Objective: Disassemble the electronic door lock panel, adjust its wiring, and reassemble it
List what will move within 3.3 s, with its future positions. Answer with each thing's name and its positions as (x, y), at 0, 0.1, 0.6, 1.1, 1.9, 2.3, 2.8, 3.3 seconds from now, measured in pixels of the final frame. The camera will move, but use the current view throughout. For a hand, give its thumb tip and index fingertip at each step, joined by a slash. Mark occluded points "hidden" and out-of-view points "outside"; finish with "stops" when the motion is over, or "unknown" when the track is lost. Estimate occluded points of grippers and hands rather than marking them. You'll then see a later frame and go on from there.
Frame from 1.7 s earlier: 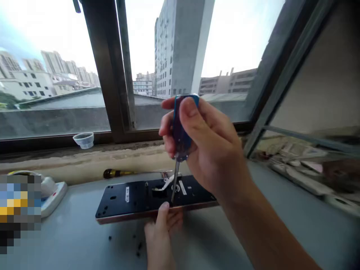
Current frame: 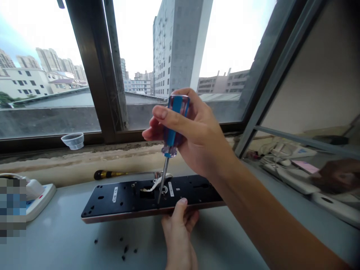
blue-handled screwdriver: (170, 144) (171, 144) (159, 146) (159, 145) (156, 146) (159, 144) (183, 128) (275, 180)
left hand: (183, 198)/(182, 197) (184, 198)/(181, 196) (185, 198)/(184, 197) (184, 197)/(185, 197) (184, 196)/(185, 197) (183, 197)/(186, 199) (184, 198)/(183, 197) (191, 195)/(191, 196)
right hand: (157, 108)/(169, 110) (157, 105)/(168, 112) (154, 99)/(162, 112) (149, 94)/(157, 112) (162, 95)/(152, 122) (152, 101)/(149, 117) unknown

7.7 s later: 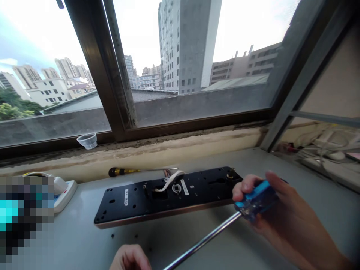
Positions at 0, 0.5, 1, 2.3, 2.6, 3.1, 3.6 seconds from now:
blue-handled screwdriver: (246, 211) (255, 213) (312, 159) hidden (238, 125) (200, 128) (197, 128)
small black screw: hidden hidden (195, 190) hidden (198, 181) (186, 175) (187, 178)
right hand: (261, 178)/(249, 193) (272, 186)/(263, 197) (347, 121)/(340, 134) unknown

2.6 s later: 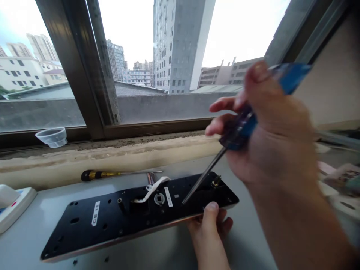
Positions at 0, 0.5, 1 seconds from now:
blue-handled screwdriver: (237, 133) (192, 136) (188, 136)
small black screw: (183, 203) (167, 208) (169, 213)

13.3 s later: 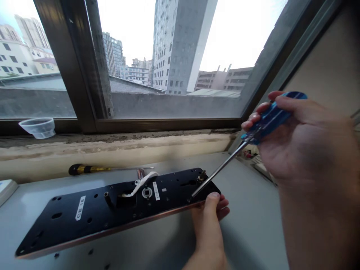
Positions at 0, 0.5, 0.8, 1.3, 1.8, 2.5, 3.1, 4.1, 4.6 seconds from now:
blue-handled screwdriver: (254, 135) (251, 136) (249, 137) (248, 137) (247, 137) (245, 136) (244, 137) (243, 136) (261, 132)
left hand: (212, 193)/(216, 194) (213, 192)/(216, 193) (213, 193)/(217, 194) (213, 192)/(216, 194) (214, 192)/(216, 194) (213, 192)/(216, 195) (232, 218)/(234, 226) (181, 199)/(188, 207) (178, 199)/(189, 206)
right hand: (275, 103)/(273, 97) (269, 104)/(269, 102) (267, 104)/(266, 102) (266, 105)/(265, 103) unknown

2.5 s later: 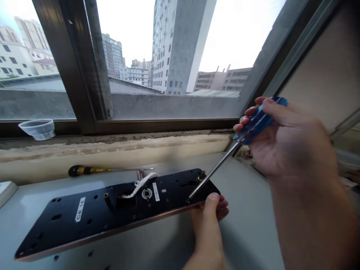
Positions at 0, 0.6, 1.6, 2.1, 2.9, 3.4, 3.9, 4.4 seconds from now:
blue-handled screwdriver: (244, 137) (243, 138) (242, 137) (260, 133) (245, 134) (241, 137) (240, 137) (250, 134)
left hand: (213, 193)/(216, 195) (232, 219)/(234, 227) (181, 200)/(188, 208) (178, 199)/(189, 207) (187, 202)/(187, 206) (192, 200)/(189, 205) (189, 197)/(188, 205) (187, 198)/(187, 205)
right hand: (262, 104)/(261, 103) (259, 105)/(259, 104) (261, 101)/(261, 100) (290, 90)/(287, 88) (265, 98)/(264, 97) (259, 102)/(259, 102) (255, 106)/(256, 106) (271, 95)/(270, 96)

